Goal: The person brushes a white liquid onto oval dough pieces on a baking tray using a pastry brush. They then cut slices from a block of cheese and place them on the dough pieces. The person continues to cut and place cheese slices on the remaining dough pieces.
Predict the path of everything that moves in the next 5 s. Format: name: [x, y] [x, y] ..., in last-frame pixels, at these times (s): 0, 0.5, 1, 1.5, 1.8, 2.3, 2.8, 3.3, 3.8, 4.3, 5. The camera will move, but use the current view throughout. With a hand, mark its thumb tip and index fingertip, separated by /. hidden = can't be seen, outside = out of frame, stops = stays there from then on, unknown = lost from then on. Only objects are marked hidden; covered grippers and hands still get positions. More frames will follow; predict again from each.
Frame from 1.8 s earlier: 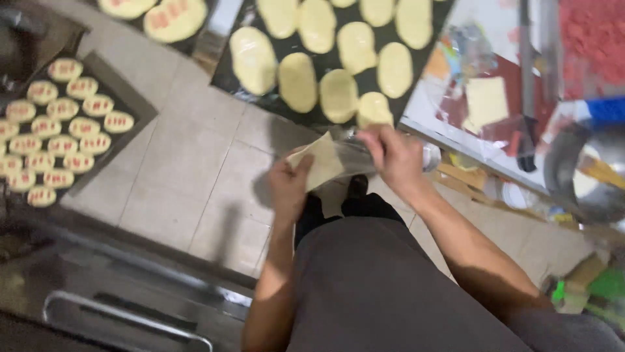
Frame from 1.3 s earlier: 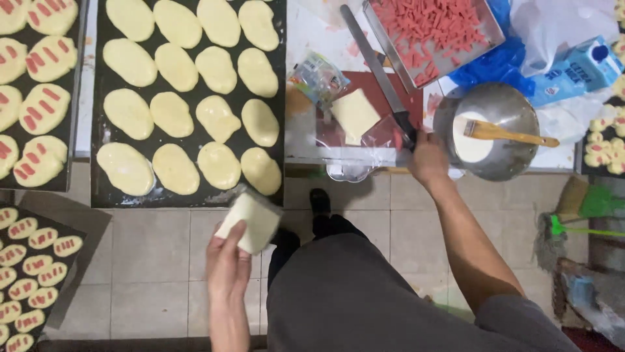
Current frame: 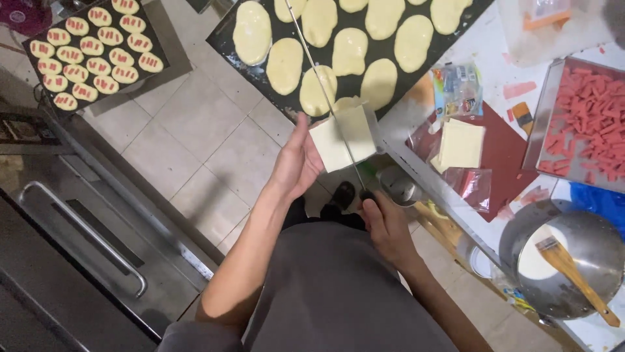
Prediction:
long knife with black handle: [334, 117] [305, 115] [320, 101] [346, 123] [398, 155] [489, 126] stops
pale cheese slice: [343, 139] [310, 127] [302, 125] [336, 135] [358, 132] [358, 144] [229, 71] [199, 30] [165, 44] [163, 45] [227, 31]
clear plastic cheese wrapper: [355, 134] [318, 117] [313, 121] [354, 130] [381, 125] [367, 132] [232, 58] [195, 12] [186, 21] [185, 27] [208, 9]
left hand: [306, 119]/[340, 121] [296, 129]/[309, 112] [285, 125]/[301, 110] [319, 142]/[325, 133] [363, 128]/[360, 120] [368, 137]/[363, 130] [231, 65]/[230, 61] [210, 36]/[206, 25] [171, 47]/[162, 32] [162, 42]/[162, 34] [225, 23]/[227, 24]
right hand: [368, 196]/[361, 216] [334, 195]/[326, 213] [340, 198]/[325, 211] [375, 201]/[366, 220] [433, 204]/[428, 225] [374, 144]/[380, 129] [258, 53]/[247, 52] [205, 26]/[215, 20] [245, 8]/[248, 12] [249, 19]/[260, 12] [253, 33]/[256, 35]

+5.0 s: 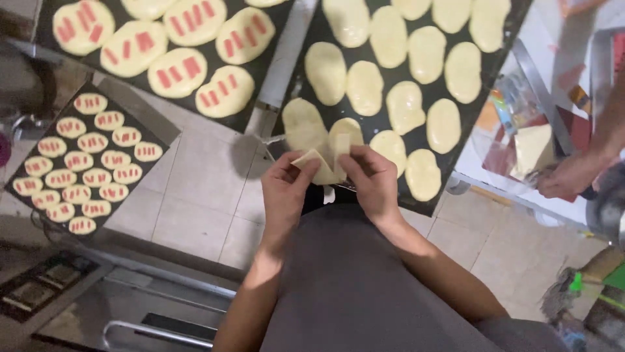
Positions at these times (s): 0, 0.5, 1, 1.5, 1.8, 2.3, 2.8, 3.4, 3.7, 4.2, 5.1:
pale cheese slice: [314, 164] [235, 163] [256, 162] [276, 159] [333, 153] [271, 132] [260, 145] [260, 160] [269, 157] [372, 152] [441, 138]
narrow cheese strip: [341, 152] [325, 59] [327, 62] [331, 68] stops
narrow cheese strip: hidden hidden hidden hidden [348, 147] [362, 18] [343, 10] [349, 13] stops
clear plastic cheese wrapper: [288, 152] [242, 138] [258, 137] [260, 137] [317, 134] [288, 120] [272, 129] [272, 143] [283, 144] [385, 179] hidden
left hand: [314, 160]/[310, 156] [226, 155]/[218, 154] [248, 156]/[243, 152] [269, 162]/[264, 150] [321, 145]/[318, 136] [258, 134]/[250, 124] [247, 147]/[241, 136] [247, 161]/[245, 148] [259, 159]/[254, 144] [375, 162]/[365, 139] [448, 136]/[444, 134]
right hand: [341, 155]/[342, 154] [329, 55]/[327, 54] [331, 55]/[333, 54] [311, 128]/[314, 117] [354, 140]/[351, 138] [367, 9]/[364, 5] outside outside [355, 2]/outside [380, 158]/[380, 147] [448, 148]/[444, 126]

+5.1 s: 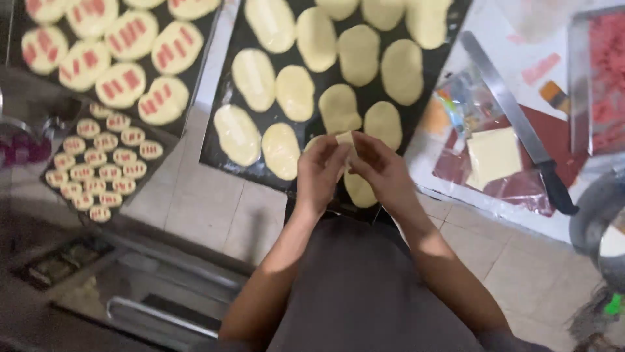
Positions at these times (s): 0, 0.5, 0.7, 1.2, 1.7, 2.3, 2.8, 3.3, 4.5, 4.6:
pale cheese slice: [346, 147] [293, 87] [293, 81] [293, 90] stops
pale cheese slice: [494, 154] [494, 154] [494, 154] [494, 154] [523, 183] [400, 207] [265, 311] outside [251, 333] [252, 336]
clear plastic cheese wrapper: hidden hidden hidden hidden [527, 184] [401, 214] [262, 324] outside [249, 342] [250, 345]
left hand: [347, 145]/[347, 142] [292, 70]/[290, 71] [291, 61]/[282, 65] [299, 73]/[304, 62] [502, 184]/[492, 165] [402, 232]/[403, 213] [268, 332]/[273, 311] outside [224, 351]/[242, 338] [222, 351]/[242, 339]
right hand: [354, 157]/[355, 133] [302, 95]/[305, 92] [298, 86]/[302, 87] [452, 163]/[468, 157] [548, 187]/[548, 184] [411, 213]/[417, 201] [267, 323]/[262, 328] [228, 342]/[226, 342] [239, 328]/[231, 327] [242, 327]/[241, 337]

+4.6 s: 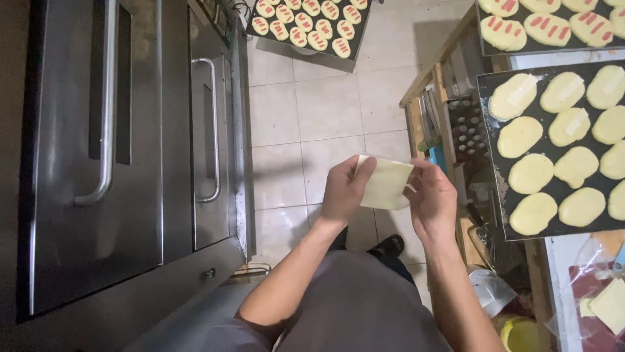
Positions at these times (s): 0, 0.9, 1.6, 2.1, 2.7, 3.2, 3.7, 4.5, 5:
long knife with black handle: outside outside outside outside [611, 295] outside [624, 243] [596, 216] [588, 214]
pale cheese slice: [385, 183] [385, 202] [490, 248] [585, 316] outside [608, 227] outside outside outside
clear plastic cheese wrapper: [391, 183] [409, 206] [504, 280] outside hidden hidden hidden hidden hidden
left hand: [371, 161]/[374, 176] [378, 195]/[381, 186] [509, 246]/[502, 232] [582, 299]/[590, 303] outside [614, 222]/[612, 227] outside outside outside
right hand: [419, 165]/[410, 169] [430, 186]/[431, 193] [520, 276]/[520, 273] outside outside [608, 348]/[592, 350] [590, 278]/[562, 270] [574, 274]/[548, 274] [573, 272]/[538, 271]

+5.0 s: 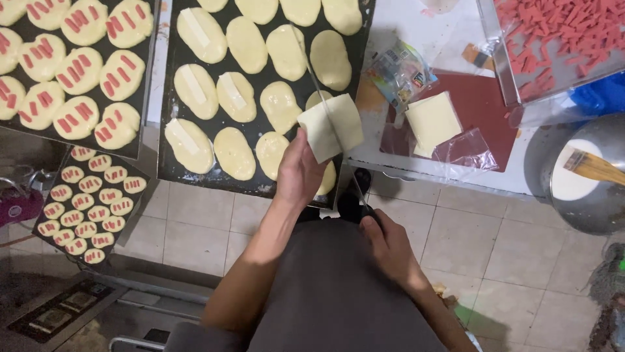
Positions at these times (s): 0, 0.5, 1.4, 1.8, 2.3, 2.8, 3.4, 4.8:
long knife with black handle: [334, 127] [331, 129] [364, 133] [364, 136] [439, 101] [453, 95] stops
pale cheese slice: [331, 128] [337, 127] [348, 142] [362, 146] [365, 148] [291, 155] [184, 132] [255, 119]
narrow cheese strip: hidden hidden hidden hidden hidden [340, 140] [279, 104] [277, 104]
left hand: [298, 128]/[327, 115] [307, 123]/[336, 110] [322, 139]/[341, 125] [348, 152]/[352, 137] [358, 147]/[356, 135] [302, 149]/[298, 140] [200, 138]/[203, 131] [259, 123]/[276, 113]
right hand: [368, 216]/[362, 232] [372, 222]/[361, 235] [408, 223]/[397, 241] [420, 218]/[409, 234] [463, 163]/[483, 160] [345, 138]/[344, 136] [278, 93]/[280, 92] [316, 94]/[318, 92]

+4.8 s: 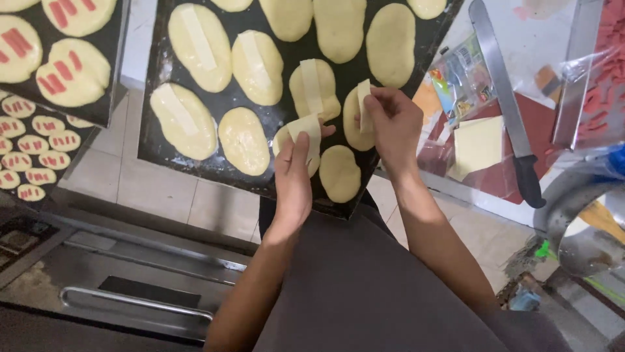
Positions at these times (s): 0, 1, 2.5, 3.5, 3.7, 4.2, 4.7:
pale cheese slice: [305, 135] [251, 175] [237, 142] [242, 144] stops
pale cheese slice: [478, 143] [478, 143] [478, 143] [470, 161] [436, 168] [328, 228] [312, 250]
narrow cheese strip: hidden [305, 181] [293, 152] stops
left hand: [303, 132]/[323, 119] [247, 172]/[254, 170] [229, 116]/[222, 110] [485, 167]/[482, 159] [435, 187]/[435, 163] [309, 233]/[309, 198] [285, 259]/[299, 228]
right hand: [372, 97]/[372, 93] [299, 181]/[294, 187] [251, 158]/[259, 153] [491, 183]/[526, 161] [462, 186]/[473, 177] [334, 297]/[326, 287] [305, 331]/[314, 315]

